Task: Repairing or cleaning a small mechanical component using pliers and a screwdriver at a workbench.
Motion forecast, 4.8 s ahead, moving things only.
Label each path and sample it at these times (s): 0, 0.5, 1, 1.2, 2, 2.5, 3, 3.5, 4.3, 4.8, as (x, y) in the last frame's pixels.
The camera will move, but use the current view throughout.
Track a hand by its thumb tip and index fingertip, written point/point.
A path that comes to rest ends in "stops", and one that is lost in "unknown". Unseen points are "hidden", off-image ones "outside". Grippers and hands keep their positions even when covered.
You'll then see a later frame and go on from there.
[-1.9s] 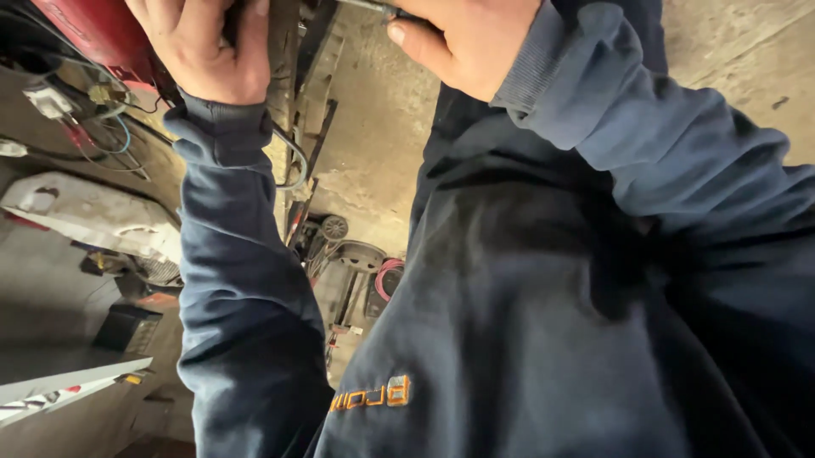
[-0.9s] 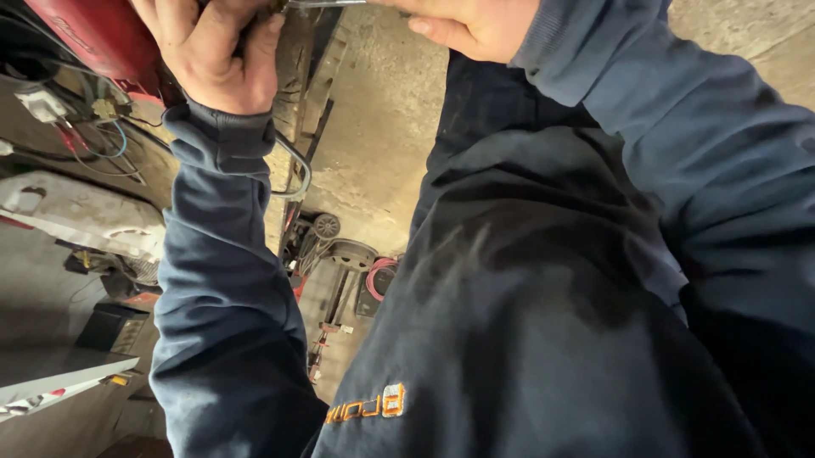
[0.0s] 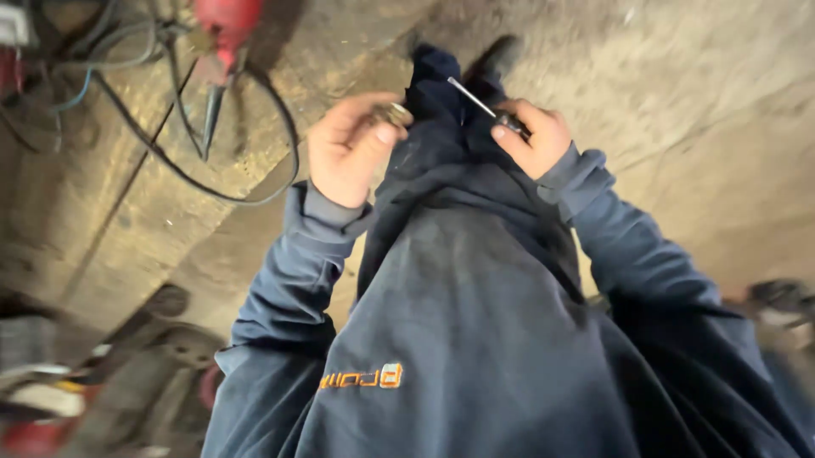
screwdriver with worn brown handle: (498, 117) (493, 106) (512, 119) (461, 122) (435, 101) (440, 107) (443, 110) (454, 123) (428, 63) (399, 73)
small brass brush holder with spring: (393, 116) (406, 175) (412, 151) (417, 146) (385, 145) (405, 147) (408, 149) (412, 153) (391, 131) (398, 148)
left hand: (384, 123)/(384, 92) (393, 190)/(413, 145) (406, 169)/(401, 128) (400, 168)/(389, 109) (383, 159)/(363, 125) (416, 166)/(395, 145) (408, 165)/(399, 157) (411, 166)/(400, 153) (362, 135)/(415, 142) (377, 141)/(414, 151)
right hand: (493, 131)/(496, 108) (493, 126)/(494, 101) (480, 155)/(472, 112) (434, 161)/(410, 118) (412, 138)/(398, 120) (424, 133)/(420, 122) (427, 140)/(428, 131) (430, 145)/(430, 132) (406, 91)/(420, 95) (383, 68)/(404, 72)

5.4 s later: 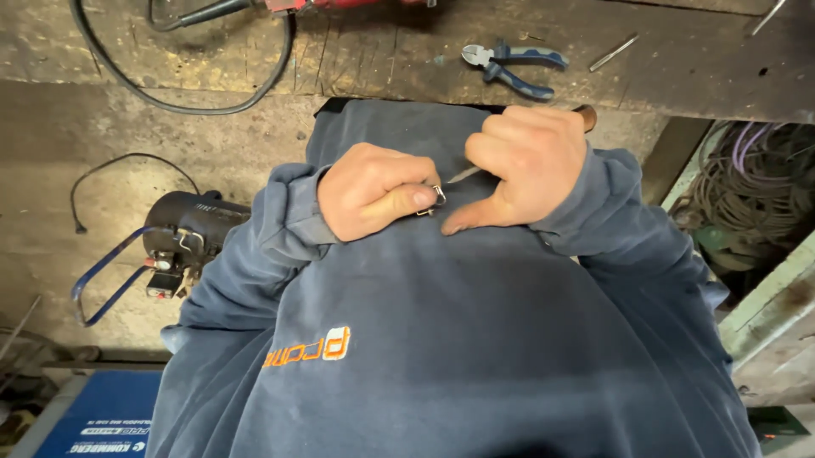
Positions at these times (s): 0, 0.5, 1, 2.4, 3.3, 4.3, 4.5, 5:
screwdriver with worn brown handle: (516, 150) (514, 147) (519, 149) (540, 148) (543, 150) (541, 153) (532, 157) (481, 180)
small brass brush holder with spring: (430, 200) (433, 202) (433, 197) (437, 197) (440, 198) (435, 182) (441, 182) (434, 172)
left hand: (432, 199)/(429, 199) (436, 196)/(424, 201) (434, 190)/(423, 198) (438, 194)/(429, 201) (441, 201)/(432, 202) (440, 201)/(431, 191) (446, 212)/(439, 182) (445, 191)/(434, 152)
right hand: (449, 230)/(495, 167) (439, 230)/(497, 169) (434, 222)/(497, 167) (441, 211)/(514, 169) (442, 215)/(516, 170) (451, 209)/(516, 168) (468, 195)/(502, 165) (461, 189)/(459, 170)

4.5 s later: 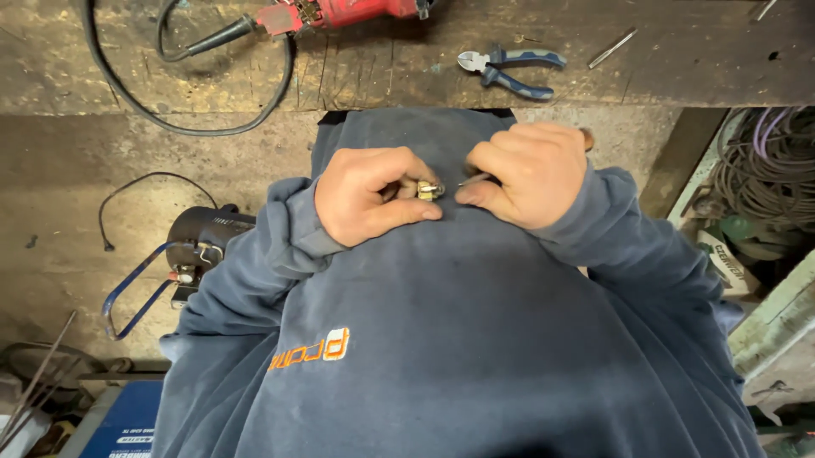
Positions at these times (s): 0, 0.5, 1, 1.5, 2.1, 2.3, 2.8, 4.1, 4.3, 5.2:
screwdriver with worn brown handle: (516, 163) (467, 188) (490, 194) (489, 193) (492, 201) (493, 196) (493, 193) (487, 174) (488, 173) (485, 183)
small brass brush holder with spring: (428, 191) (419, 182) (422, 175) (422, 176) (422, 179) (424, 184) (425, 181) (426, 167) (425, 166) (426, 175)
left hand: (434, 220)/(427, 191) (431, 200)/(417, 163) (426, 200)/(419, 156) (417, 191)/(424, 162) (422, 188)/(420, 164) (424, 194)/(421, 171) (429, 193)/(421, 170) (420, 183)/(418, 151) (420, 184)/(425, 136) (418, 190)/(425, 155)
right hand: (456, 203)/(487, 172) (448, 197)/(446, 179) (441, 191)/(443, 180) (445, 189)/(444, 179) (444, 184)/(448, 176) (445, 184)/(450, 177) (448, 181)/(453, 173) (449, 166)/(449, 160) (448, 165)/(448, 157) (443, 183)/(448, 173)

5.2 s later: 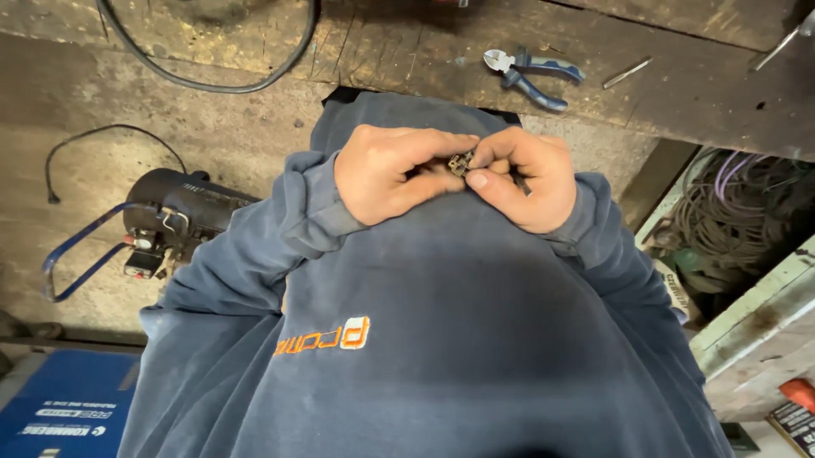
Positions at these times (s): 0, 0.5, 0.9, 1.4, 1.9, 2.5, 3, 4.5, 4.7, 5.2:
screwdriver with worn brown handle: (518, 179) (521, 180) (526, 190) (524, 192) (538, 200) (534, 189) (525, 176) (541, 162) stops
small brass brush holder with spring: (461, 163) (462, 166) (468, 173) (474, 184) (480, 195) (474, 192) (468, 189) (438, 182) (439, 185) (436, 175)
left hand: (453, 177)/(468, 141) (458, 180)/(457, 157) (462, 185)/(460, 158) (472, 219)/(495, 192) (480, 212)/(493, 179) (475, 206)/(478, 178) (474, 207)/(481, 177) (440, 200)/(434, 169) (440, 199)/(434, 173) (434, 187)/(433, 162)
right hand: (475, 173)/(481, 163) (479, 176)/(482, 166) (480, 187)/(486, 179) (482, 203)/(486, 190) (493, 201)/(494, 191) (496, 207)/(492, 196) (490, 206)/(485, 194) (516, 171)/(507, 142) stops

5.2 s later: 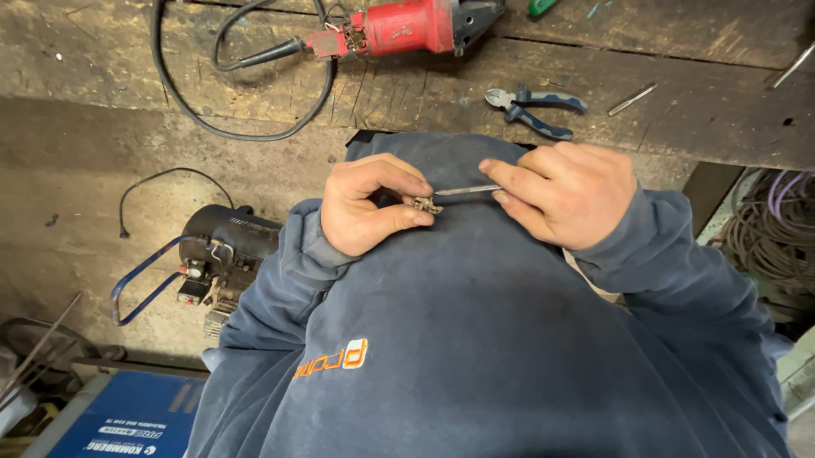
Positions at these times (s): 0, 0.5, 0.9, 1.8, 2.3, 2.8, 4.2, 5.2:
screwdriver with worn brown handle: (520, 186) (518, 187) (516, 188) (496, 189) (481, 195) (476, 190) (427, 73) (427, 73)
small brass brush holder with spring: (425, 205) (425, 199) (429, 197) (424, 193) (429, 198) (429, 193) (412, 174) (424, 170)
left hand: (425, 216)/(421, 193) (422, 211)/(425, 185) (417, 207)/(436, 175) (421, 207)/(433, 169) (426, 212)/(436, 179) (430, 217)/(441, 179) (423, 195)/(417, 155) (415, 187)/(415, 138)
right hand: (497, 194)/(485, 169) (499, 195)/(486, 169) (501, 195)/(487, 170) (485, 200)/(472, 174) (479, 199)/(465, 175) (477, 201)/(470, 179) (437, 182)/(434, 164) (439, 163)/(440, 144)

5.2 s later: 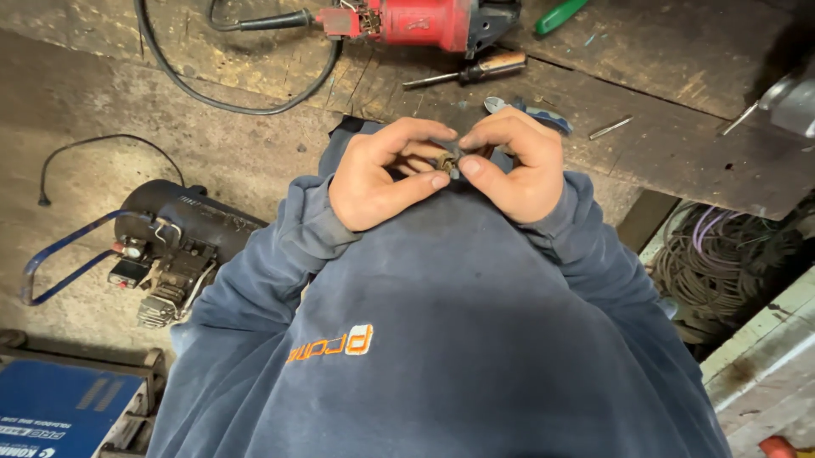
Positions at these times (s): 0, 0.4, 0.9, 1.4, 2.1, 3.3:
left hand: (439, 181)/(446, 133) (440, 178)/(449, 148) (439, 174)/(444, 140) (438, 177)/(447, 152) (438, 175)/(448, 145) (435, 174)/(446, 159)

